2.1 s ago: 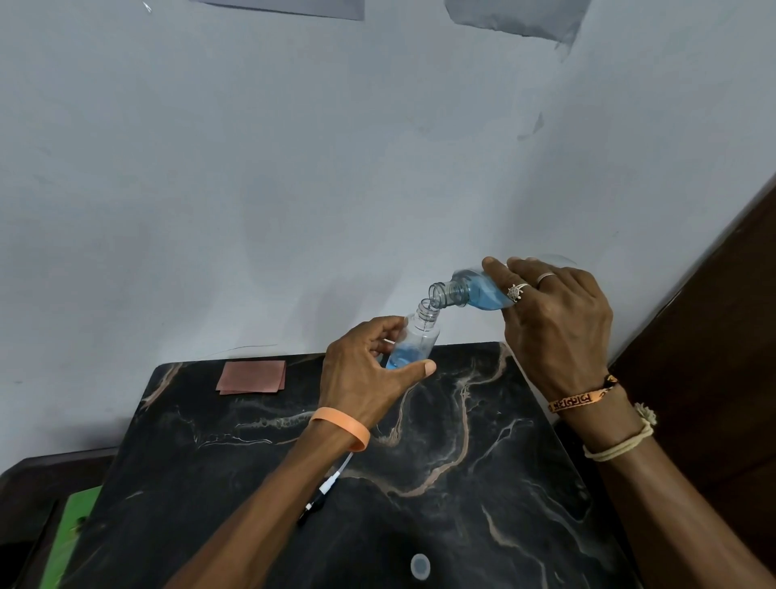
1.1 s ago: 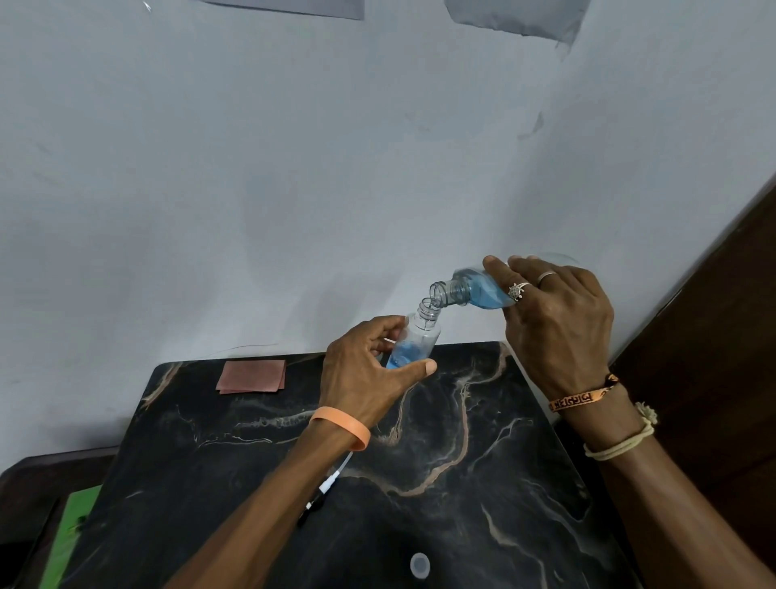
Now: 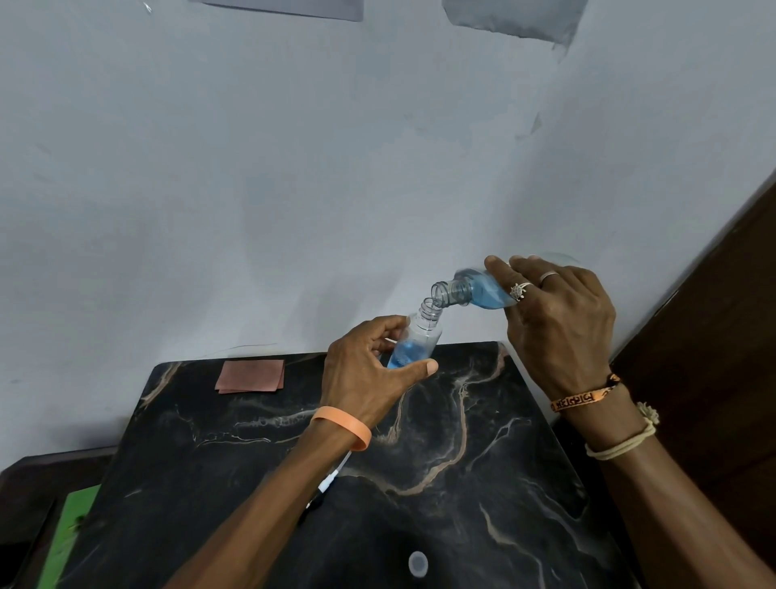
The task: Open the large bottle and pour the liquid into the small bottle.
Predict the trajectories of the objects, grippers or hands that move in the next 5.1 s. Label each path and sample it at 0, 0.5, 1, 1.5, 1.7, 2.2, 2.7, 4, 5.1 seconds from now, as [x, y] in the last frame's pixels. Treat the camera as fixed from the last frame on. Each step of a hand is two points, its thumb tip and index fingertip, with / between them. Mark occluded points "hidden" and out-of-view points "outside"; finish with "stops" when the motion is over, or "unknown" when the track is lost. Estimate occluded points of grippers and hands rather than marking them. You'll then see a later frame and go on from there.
large clear mouthwash bottle: [507, 285] [510, 287] [515, 288] [519, 292] [522, 292] [522, 294] [514, 291] stops
small clear bottle: [413, 344] [418, 345] [421, 346] [425, 348] [427, 348] [429, 349] [423, 347] stops
left hand: [436, 359]/[408, 322] [442, 362]/[414, 322] [443, 362]/[415, 324] [448, 364]/[420, 324] [449, 364]/[422, 325] [453, 365]/[425, 325] [446, 361]/[419, 324] [449, 366]/[421, 329] [443, 363]/[415, 325]
right hand: [520, 293]/[503, 255] [523, 295]/[506, 258] [525, 295]/[513, 258] [528, 299]/[516, 261] [531, 299]/[518, 261] [534, 300]/[519, 264] [525, 297]/[510, 261] [535, 298]/[512, 261] [529, 292]/[510, 258]

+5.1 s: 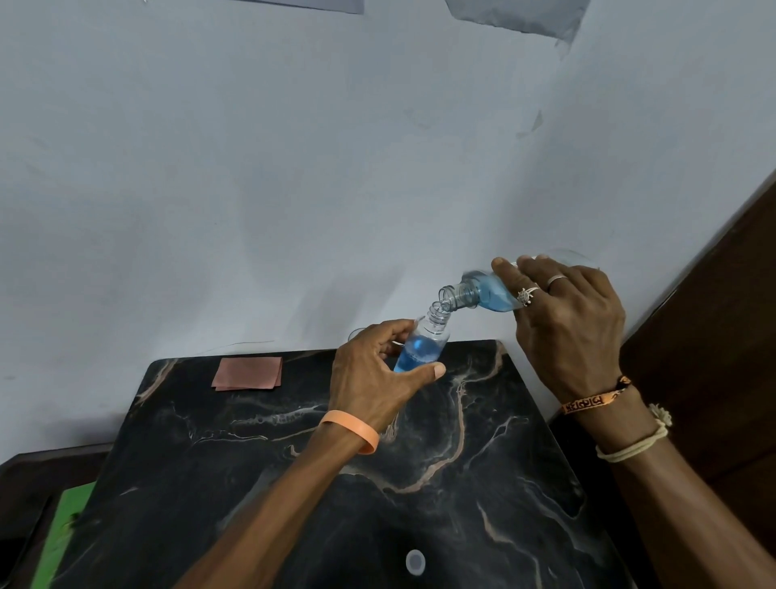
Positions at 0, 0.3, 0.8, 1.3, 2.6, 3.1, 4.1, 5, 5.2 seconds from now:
small clear bottle: [422, 346] [420, 346] [419, 348] [424, 351] [422, 353] [424, 356] [427, 357] stops
left hand: [443, 363]/[415, 324] [442, 364]/[414, 324] [441, 367]/[412, 325] [446, 370]/[418, 327] [443, 370]/[416, 330] [447, 373]/[419, 332] [450, 374]/[423, 333] [453, 376]/[426, 336] [453, 377]/[427, 339]

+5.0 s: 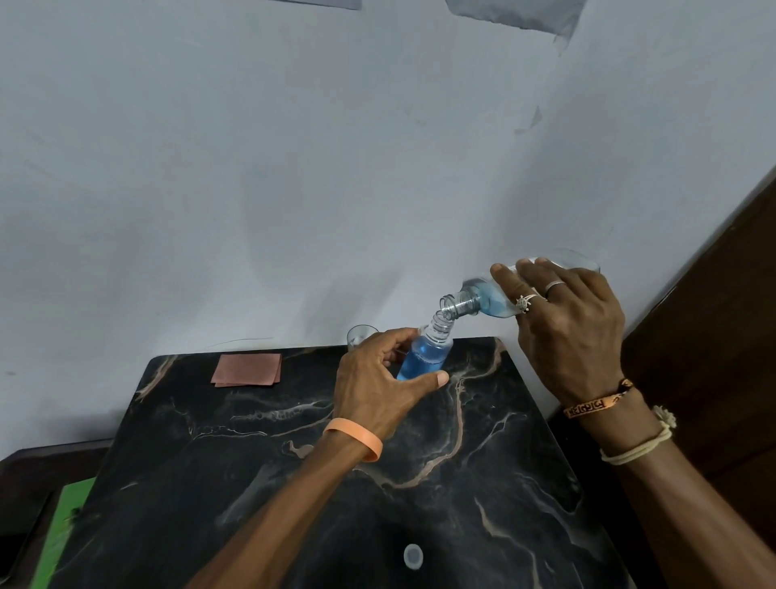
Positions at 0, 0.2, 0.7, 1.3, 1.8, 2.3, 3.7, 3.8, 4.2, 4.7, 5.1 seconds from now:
large clear mouthwash bottle: [514, 293] [511, 294] [513, 293] [516, 293] [512, 292] [511, 295] [515, 337] [511, 350] [465, 383] [388, 446] [362, 437]
small clear bottle: [426, 355] [426, 356] [426, 354] [430, 356] [427, 356] [428, 357] [438, 369] [438, 366] [422, 375] [351, 432] [329, 423]
left hand: [450, 371]/[423, 331] [449, 372]/[424, 334] [449, 369]/[422, 330] [454, 373]/[427, 332] [449, 372]/[424, 334] [452, 373]/[424, 335] [459, 389]/[435, 346] [462, 389]/[438, 347] [440, 402]/[420, 362] [364, 453]/[351, 419] [343, 440]/[331, 415]
right hand: [533, 295]/[509, 263] [530, 297]/[506, 263] [530, 295]/[507, 263] [538, 292]/[510, 262] [531, 294]/[504, 264] [528, 295]/[506, 264] [507, 346]/[509, 302] [492, 361]/[505, 314] [448, 392]/[470, 363] [383, 455]/[391, 431] [354, 441]/[366, 421]

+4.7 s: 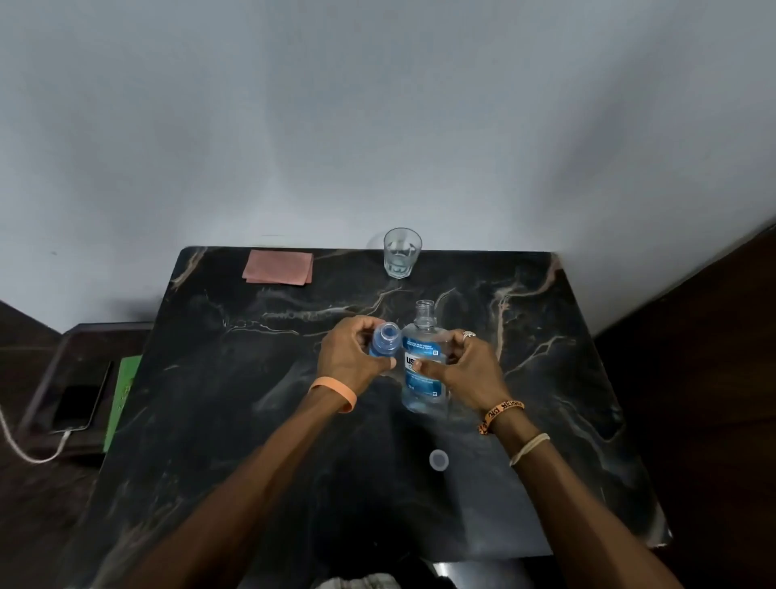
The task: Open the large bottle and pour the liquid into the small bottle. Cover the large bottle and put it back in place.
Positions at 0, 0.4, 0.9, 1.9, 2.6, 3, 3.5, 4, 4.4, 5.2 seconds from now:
large clear mouthwash bottle: [424, 362] [395, 348] [384, 349] [449, 362] [547, 385] [546, 387] [546, 387] [566, 381] [545, 387] [545, 386]
small clear bottle: [384, 342] [361, 330] [351, 330] [356, 339] stops
translucent white bottle cap: [439, 460] [439, 460] [439, 460] [439, 460] [439, 460] [439, 460] [495, 444] [582, 361] [558, 374] [564, 372]
left hand: [397, 365]/[385, 330] [375, 348]/[363, 322] [362, 348]/[354, 326] [424, 395]/[426, 348] [517, 424]/[534, 375] [423, 408]/[423, 383] [449, 425]/[451, 399] [589, 412]/[569, 346] [570, 402]/[567, 363] [564, 391]/[565, 369]
right hand: [418, 370]/[428, 346] [387, 351]/[401, 332] [372, 349]/[389, 333] [442, 371]/[456, 357] [529, 390]/[557, 380] [488, 452]/[507, 433] [487, 446]/[499, 429] [584, 364]/[584, 338] [562, 374]/[562, 358] [562, 370]/[568, 349]

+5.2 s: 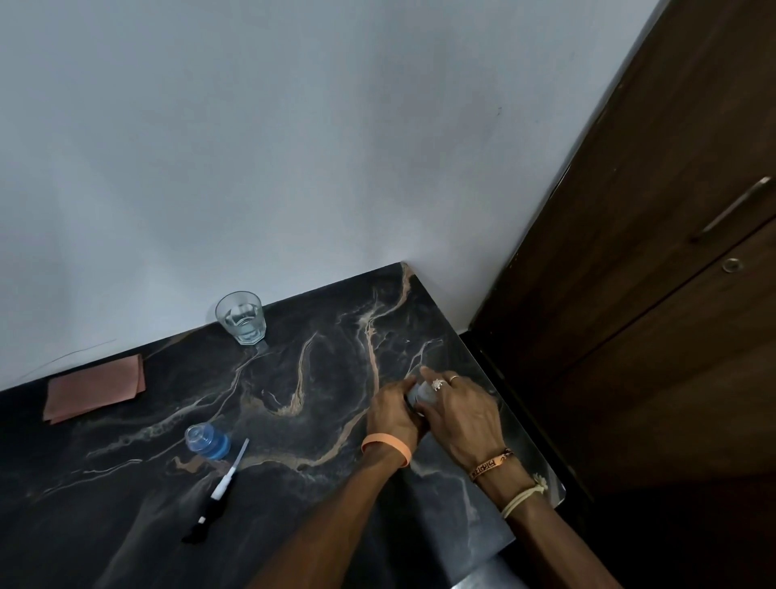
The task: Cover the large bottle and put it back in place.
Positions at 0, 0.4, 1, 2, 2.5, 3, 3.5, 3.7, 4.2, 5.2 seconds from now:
left hand: [431, 409]/[425, 387] [430, 409]/[426, 387] [422, 418]/[423, 382] [434, 424]/[418, 396] [422, 421]/[413, 388] [425, 423]/[416, 389] [411, 417]/[411, 399] [420, 422]/[413, 384] [418, 422]/[414, 382] [429, 423]/[406, 392]
right hand: [415, 396]/[417, 370] [408, 400]/[411, 383] [406, 390]/[418, 384] [401, 396]/[415, 383] [396, 397]/[411, 381] [399, 393]/[414, 383] [399, 399]/[410, 387] [399, 396]/[415, 384] [397, 397]/[406, 386] [400, 402]/[414, 396]

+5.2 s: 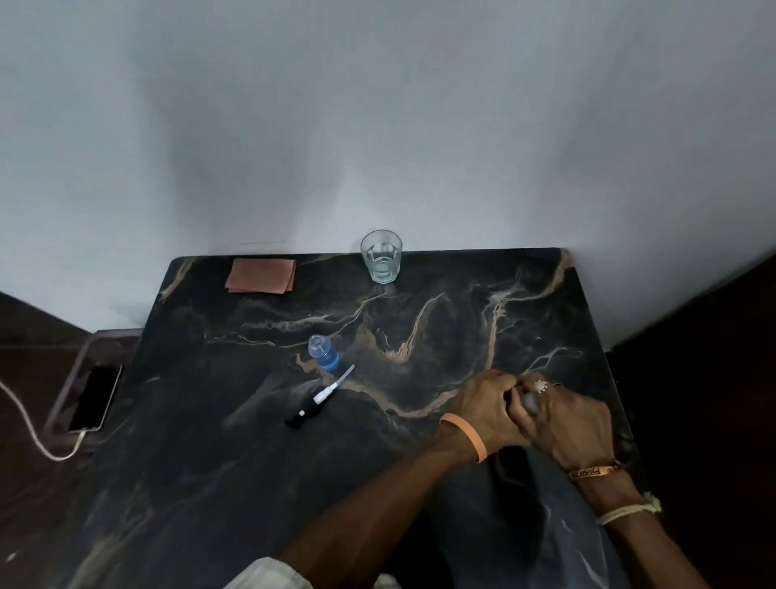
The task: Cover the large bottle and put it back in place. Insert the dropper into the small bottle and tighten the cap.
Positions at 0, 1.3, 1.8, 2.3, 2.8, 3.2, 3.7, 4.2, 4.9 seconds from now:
black pump dropper cap with white tube: [318, 400] [311, 397] [246, 391] [245, 345] [263, 344] [295, 324] [313, 341] [315, 337] [310, 333]
left hand: [537, 436]/[521, 391] [316, 410]/[312, 387] [260, 400]/[255, 378] [256, 356]/[246, 336] [272, 354]/[264, 334] [308, 330]/[303, 311] [316, 360]/[304, 320] [325, 346]/[325, 335] [325, 344]/[321, 320]
right hand: [510, 399]/[528, 399] [308, 419]/[314, 399] [263, 415]/[264, 378] [256, 383]/[265, 334] [272, 382]/[284, 336] [293, 349]/[301, 326] [316, 365]/[334, 331] [322, 353]/[317, 350] [318, 350]/[314, 336]

